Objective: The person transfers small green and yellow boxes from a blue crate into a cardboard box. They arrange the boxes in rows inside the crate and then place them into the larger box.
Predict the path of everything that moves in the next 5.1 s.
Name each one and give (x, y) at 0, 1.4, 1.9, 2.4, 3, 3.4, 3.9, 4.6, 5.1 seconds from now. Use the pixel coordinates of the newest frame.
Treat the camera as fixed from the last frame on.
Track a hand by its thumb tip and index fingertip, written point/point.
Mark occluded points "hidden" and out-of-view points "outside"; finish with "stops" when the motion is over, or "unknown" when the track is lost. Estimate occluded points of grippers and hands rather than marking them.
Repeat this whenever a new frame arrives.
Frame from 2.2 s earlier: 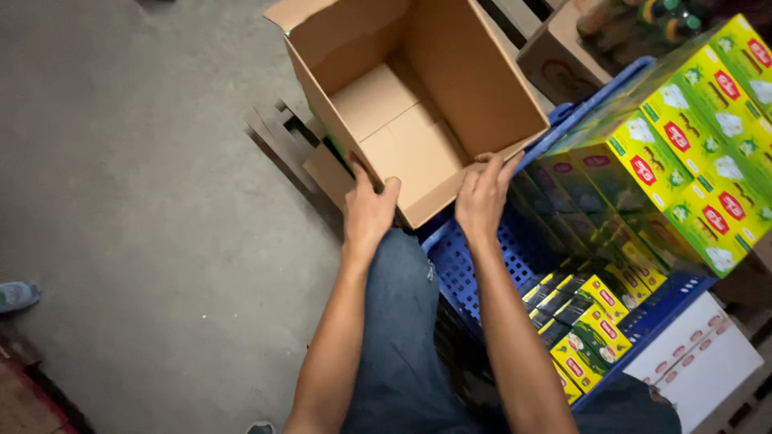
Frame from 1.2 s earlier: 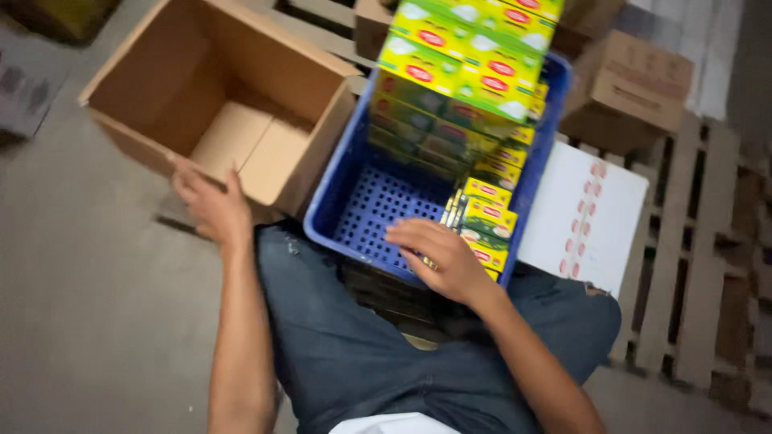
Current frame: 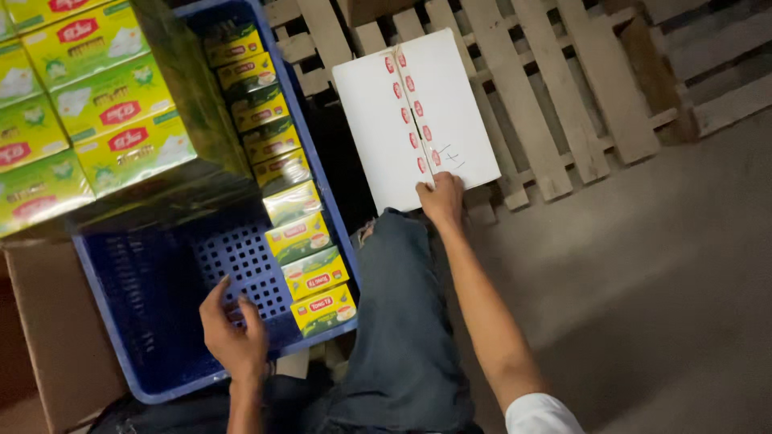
white carton of green tea: (415, 121) (410, 105) (409, 114) (415, 115) (450, 112) (455, 115) (446, 113) (458, 112) (471, 131)
left hand: (239, 298)/(225, 280) (373, 188)/(367, 171) (386, 195)/(377, 170) (398, 199)/(381, 157) (409, 186)/(397, 145) (416, 172)/(391, 140) (403, 157)/(377, 150) (399, 151)/(392, 151) (404, 172)/(408, 190)
right hand: (423, 185)/(430, 185) (390, 183)/(405, 141) (462, 148)/(490, 132) (476, 123)/(475, 140) (521, 144)/(519, 160) (520, 145)/(516, 160) (508, 142)/(502, 160) (523, 138)/(519, 132) (536, 196)/(517, 200)

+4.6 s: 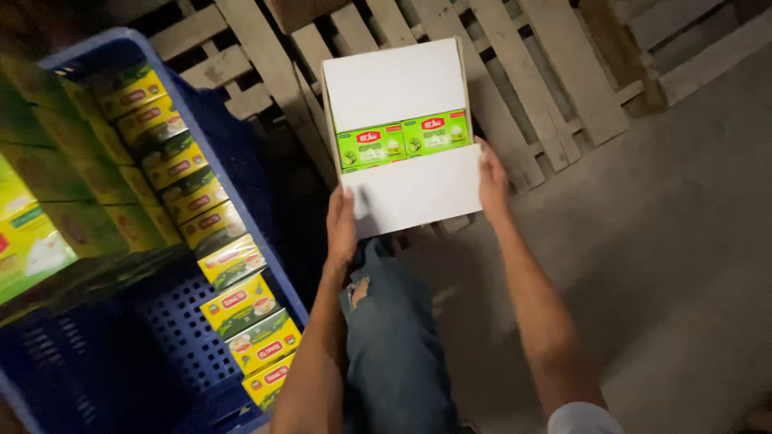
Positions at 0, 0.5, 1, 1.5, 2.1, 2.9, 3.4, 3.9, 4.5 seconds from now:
white carton of green tea: (403, 140) (411, 155) (403, 142) (404, 139) (406, 141) (401, 149) (395, 144) (396, 147) (387, 141)
left hand: (347, 183)/(343, 178) (354, 209)/(364, 224) (375, 234)/(370, 239) (348, 202)/(332, 174) (359, 130)/(369, 99) (332, 82)/(345, 72) (305, 63)/outside (312, 84)/(312, 84) (302, 109)/(276, 90)
right hand: (481, 152)/(478, 142) (500, 219)/(482, 220) (472, 241)/(470, 230) (455, 209)/(468, 216) (415, 218)/(459, 214) (425, 221)/(463, 211) (425, 225)/(449, 206) (424, 222)/(454, 203) (417, 210)/(447, 200)

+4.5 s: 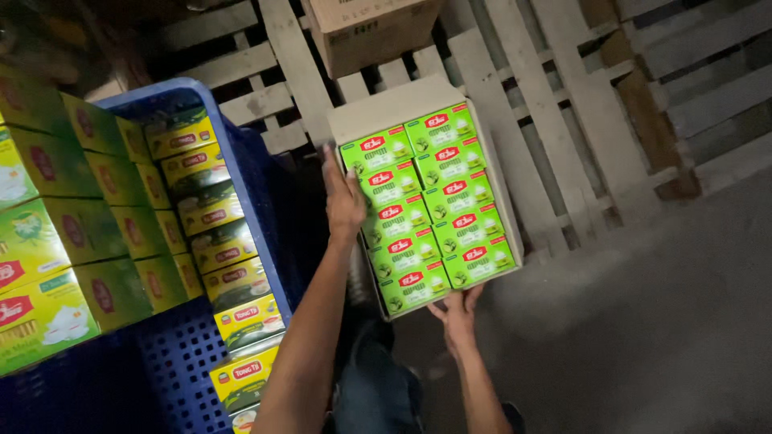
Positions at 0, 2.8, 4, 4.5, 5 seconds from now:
small green tea box: (469, 229) (470, 231) outside (147, 382) (268, 384)
left hand: (349, 167)/(326, 144) outside outside (139, 378)/(132, 370) (253, 381)/(261, 363)
right hand: (450, 283)/(481, 273) (492, 250)/(484, 209) outside outside (185, 398)/(184, 365)

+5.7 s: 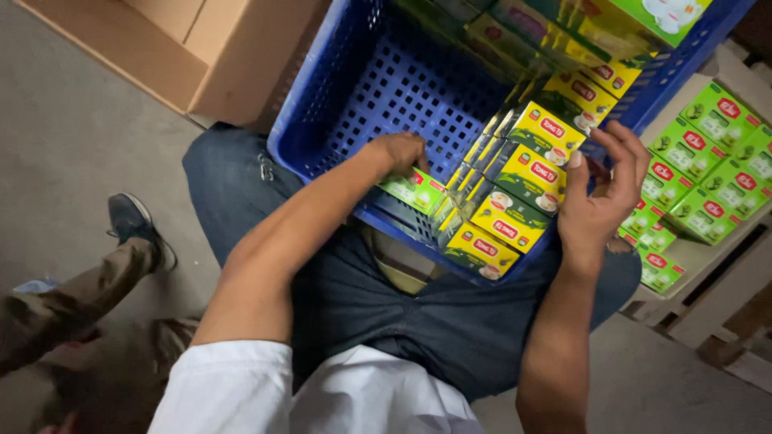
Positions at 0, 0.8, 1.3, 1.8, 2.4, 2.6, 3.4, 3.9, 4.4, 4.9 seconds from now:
small green tea box: (657, 270) (657, 270) (657, 270) (657, 270) (657, 270) (657, 270) (660, 249) (669, 261) outside (486, 205)
left hand: (410, 182)/(428, 177) (396, 174)/(406, 163) (407, 162)/(410, 156) (407, 160)/(403, 120) (419, 196)/(421, 155) (417, 200)/(411, 176) (381, 178)/(384, 157) (405, 187)/(405, 162) (438, 198)/(439, 153) (441, 233)/(458, 156)
right hand: (581, 152)/(592, 135) (591, 147)/(599, 134) (590, 147)/(597, 133) (614, 152)/(621, 139) (696, 263)/(706, 247) (649, 269)/(668, 248) (626, 271)/(688, 239) (641, 275)/(691, 257) (737, 291)/outside (485, 236)/(525, 172)

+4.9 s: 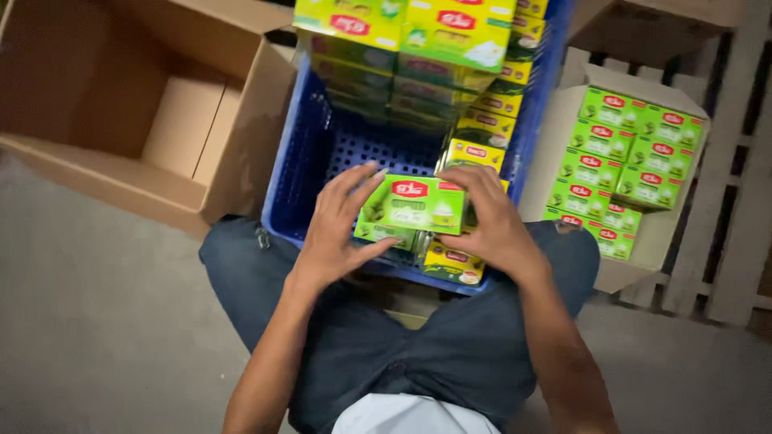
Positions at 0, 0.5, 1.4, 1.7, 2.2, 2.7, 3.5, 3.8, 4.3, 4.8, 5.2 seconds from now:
small green tea box: (416, 204) (367, 194) (331, 190) (336, 191) (332, 203) (334, 216) (339, 221) (327, 220) (341, 230) stops
left hand: (400, 241)/(384, 175) (354, 231)/(371, 171) (340, 192)/(359, 177) (354, 199)/(362, 186) (357, 201)/(364, 195) (343, 195)/(341, 198) (344, 218)/(350, 212) (368, 225)/(376, 218) (349, 223)/(348, 213) (352, 230)/(352, 216) (344, 208)/(342, 207)
right hand: (436, 235)/(440, 176) (397, 218)/(399, 166) (427, 194)/(423, 176) (424, 195)/(420, 177) (423, 194)/(418, 175) (427, 191)/(422, 173) (440, 177)/(435, 169) (439, 177)/(435, 171) (440, 177)/(438, 170) (443, 177)/(440, 169) (460, 177)/(455, 166)

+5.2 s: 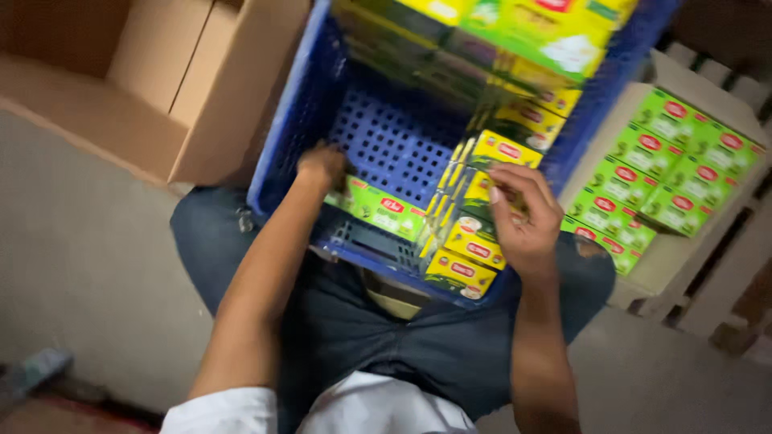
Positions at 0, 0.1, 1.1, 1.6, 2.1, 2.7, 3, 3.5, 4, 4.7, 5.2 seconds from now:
small green tea box: (341, 193) (341, 189) (330, 182) stops
small green tea box: (675, 211) (675, 211) (676, 212) (653, 219) (688, 233) (676, 230) (481, 201) (388, 158) (409, 172) (406, 184) (406, 187)
right hand: (494, 188)/(491, 174) (529, 205)/(528, 191) (643, 233)/(680, 202) (639, 240)/(664, 207) (659, 254)/(698, 231) (629, 256)/(705, 205) (476, 232)/(511, 168) (435, 191)/(470, 128) (546, 159)/(563, 124) (580, 164)/(576, 135) (578, 154)/(579, 135)

